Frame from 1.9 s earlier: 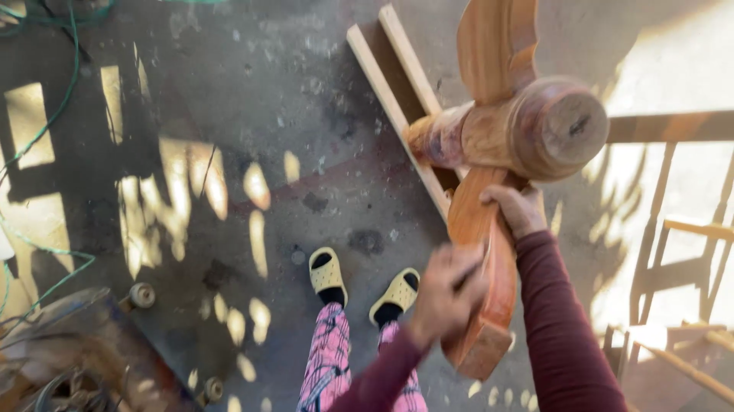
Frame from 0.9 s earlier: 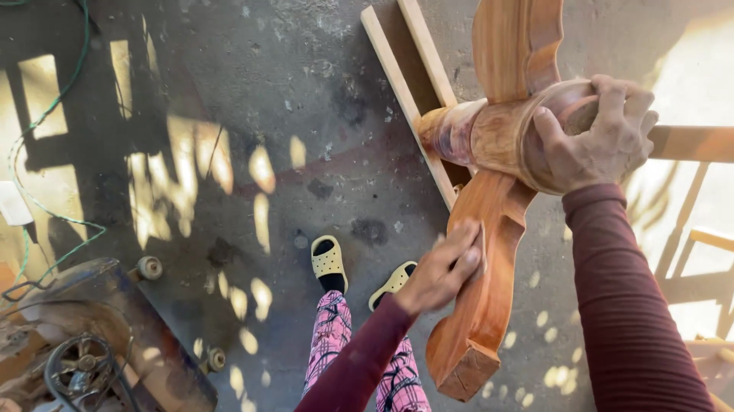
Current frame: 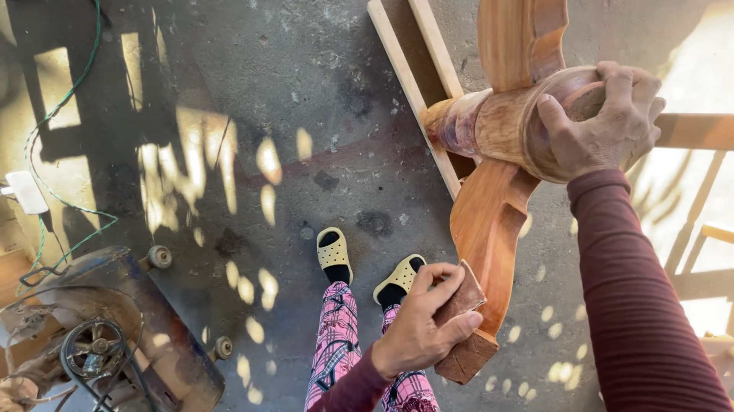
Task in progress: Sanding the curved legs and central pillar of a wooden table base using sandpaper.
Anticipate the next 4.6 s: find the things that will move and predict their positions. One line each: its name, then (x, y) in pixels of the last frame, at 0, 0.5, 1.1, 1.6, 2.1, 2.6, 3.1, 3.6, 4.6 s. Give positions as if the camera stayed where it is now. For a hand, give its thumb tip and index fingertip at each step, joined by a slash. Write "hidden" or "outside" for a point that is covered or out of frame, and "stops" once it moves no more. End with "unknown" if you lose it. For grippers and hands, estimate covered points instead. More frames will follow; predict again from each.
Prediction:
three-legged wooden table base: (525, 126) (525, 130) (526, 129) (528, 122) (529, 111) (525, 118) (524, 129) (525, 121) (541, 125)
folded piece of sandpaper: (461, 295) (441, 281) (455, 298) (489, 184) (468, 197) (466, 211) (448, 241) (454, 269) (446, 312)
left hand: (471, 311)/(459, 269) (441, 289)/(448, 264) (455, 323)/(466, 300) (488, 201)/(499, 183) (472, 214)/(475, 203) (463, 220)/(470, 203) (446, 231)/(456, 216) (441, 270)/(455, 245) (425, 332)/(443, 298)
right hand: (546, 110)/(592, 79) (556, 108)/(599, 76) (556, 108)/(601, 78) (563, 102)/(601, 75) (573, 99)/(610, 72) (561, 101)/(603, 76) (559, 105)/(603, 76) (565, 106)/(609, 80) (541, 154)/(614, 123)

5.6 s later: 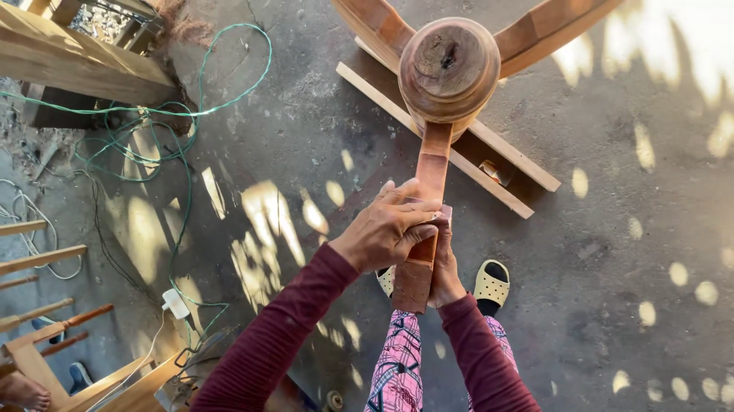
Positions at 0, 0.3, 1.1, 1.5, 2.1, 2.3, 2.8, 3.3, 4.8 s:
three-legged wooden table base: (447, 86) (442, 85) (417, 67) (425, 68) (422, 65) (416, 70) (413, 61) (413, 59) (439, 63)
folded piece of sandpaper: (442, 216) (436, 222) (398, 208) (428, 217) (403, 209) (389, 213) (399, 198) (402, 152) (418, 156)
left hand: (430, 241)/(444, 226) (427, 241)/(441, 221) (408, 235)/(418, 198) (423, 240)/(410, 211) (405, 237)/(403, 206) (400, 237)/(398, 205) (406, 217)/(398, 195) (419, 178)/(401, 160) (442, 160)/(402, 164)
right hand: (451, 230)/(409, 226) (448, 229)/(404, 231) (375, 259)/(406, 220) (374, 260)/(408, 231) (375, 254)/(399, 225) (372, 257)/(402, 224) (368, 247)/(398, 206) (369, 252)/(410, 204) outside

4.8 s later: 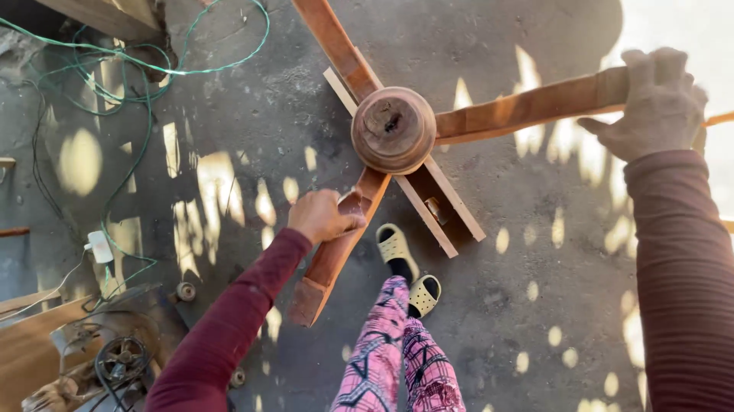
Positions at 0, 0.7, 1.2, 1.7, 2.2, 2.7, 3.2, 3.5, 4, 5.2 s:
three-legged wooden table base: (393, 133) (401, 161) (407, 166) (413, 184) (416, 183) (414, 175) (408, 177) (404, 180) (401, 184) (399, 185)
folded piece of sandpaper: (351, 206) (359, 196) (415, 168) (565, 163) (555, 160) (528, 155) (534, 162) (529, 164) (498, 171) (535, 159)
left hand: (369, 217)/(337, 208) (373, 201)/(353, 202) (410, 190)/(414, 170) (596, 167)/(556, 161) (548, 163)/(532, 151) (560, 164)/(529, 146) (535, 164)/(521, 149) (529, 172)/(517, 155) (515, 180)/(498, 167) (530, 172)/(514, 154)
right hand: (578, 127)/(638, 72) (587, 149)/(638, 118) (595, 168)/(619, 134) (587, 174)/(585, 141) (595, 170)/(587, 131) (597, 165)/(584, 131) (592, 166)/(586, 131) (590, 169)/(583, 134) (577, 177)/(575, 143) (573, 169)/(575, 141)

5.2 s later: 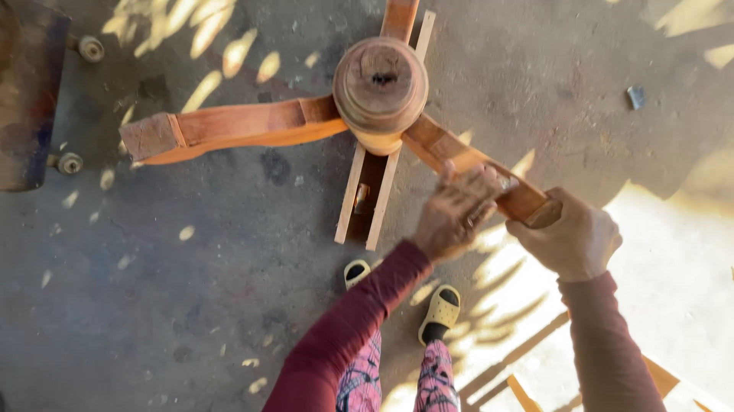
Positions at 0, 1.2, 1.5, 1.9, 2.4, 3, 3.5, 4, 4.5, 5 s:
three-legged wooden table base: (380, 94) (387, 81) (384, 87) (384, 83) (383, 82) (385, 87) (389, 80) (388, 79) (387, 84) (387, 76)
folded piece of sandpaper: (499, 185) (433, 137) (429, 140) (435, 132) (452, 115) (438, 138) (460, 122) (459, 115) (442, 137) (454, 121)
left hand: (484, 192)/(488, 166) (424, 148)/(439, 128) (424, 146)/(435, 120) (436, 135)/(443, 113) (446, 126)/(449, 109) (431, 145)/(439, 124) (443, 139)/(453, 116) (444, 141)/(449, 116) (440, 137)/(448, 110) (444, 137)/(450, 116)
right hand: (514, 225)/(538, 205) (517, 220)/(545, 195) (516, 224)/(545, 198) (516, 218)/(544, 194) (513, 218)/(541, 194) (515, 219)/(542, 197) (518, 219)/(546, 193) (520, 220)/(549, 193) (518, 217)/(548, 191) (518, 214)/(547, 186)

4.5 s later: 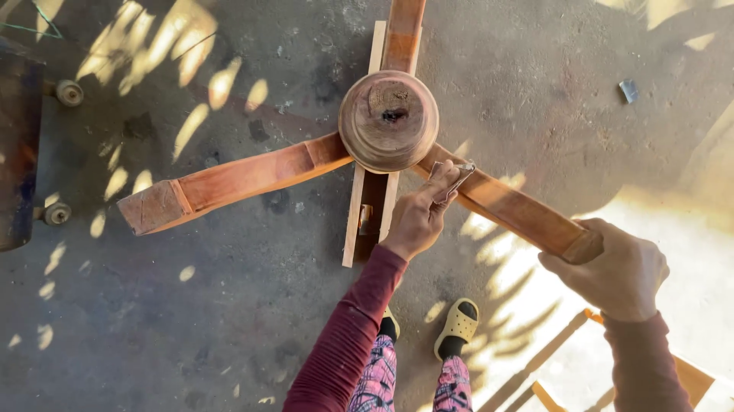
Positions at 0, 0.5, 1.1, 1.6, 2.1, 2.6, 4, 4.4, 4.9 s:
three-legged wooden table base: (389, 124) (388, 116) (381, 119) (400, 122) (419, 119) (410, 118) (426, 116) (422, 105) (429, 111)
folded piece of sandpaper: (456, 179) (465, 155) (459, 169) (525, 193) (511, 193) (498, 174) (515, 143) (532, 155) (521, 155)
left hand: (455, 179)/(459, 150) (456, 173)/(459, 149) (459, 176)/(462, 148) (518, 206)/(516, 180) (507, 207)/(502, 178) (506, 196)/(505, 169) (527, 144)/(507, 160) (540, 174)/(538, 156) (528, 166)/(517, 150)
right hand: (547, 253)/(575, 222) (546, 251)/(575, 218) (543, 244)/(570, 212) (554, 239)/(582, 201) (569, 249)/(575, 202) (568, 236)/(570, 195) stops

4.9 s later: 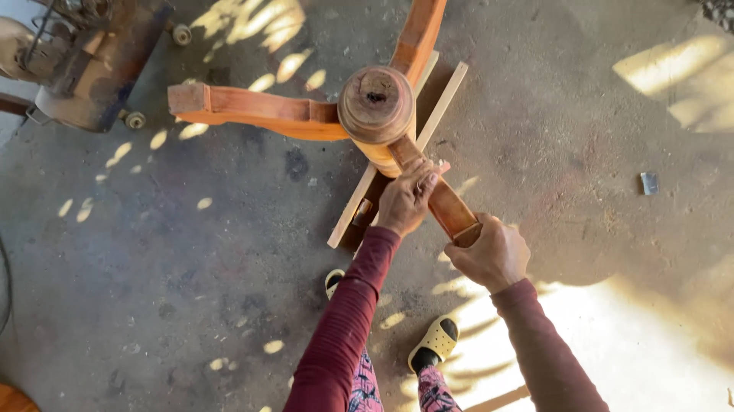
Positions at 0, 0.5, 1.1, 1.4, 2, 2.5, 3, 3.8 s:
three-legged wooden table base: (377, 111) (375, 104) (360, 107) (353, 117) (354, 114) (360, 111) (355, 112) (349, 110)
folded piece of sandpaper: (436, 171) (434, 171) (434, 199) (435, 221) (427, 179) (422, 221) (408, 200) (455, 223)
left hand: (435, 179)/(438, 168) (431, 185)/(444, 171) (425, 206)/(444, 192) (426, 221)/(443, 206) (425, 190)/(441, 183) (415, 226)/(431, 207) (409, 221)/(426, 207) (438, 235)/(454, 214)
right hand: (452, 247)/(471, 216) (452, 252)/(472, 219) (437, 256)/(462, 231) (430, 258)/(458, 239) (428, 261)/(452, 243) (429, 261)/(452, 245) (430, 255)/(459, 233) (436, 239)/(462, 227)

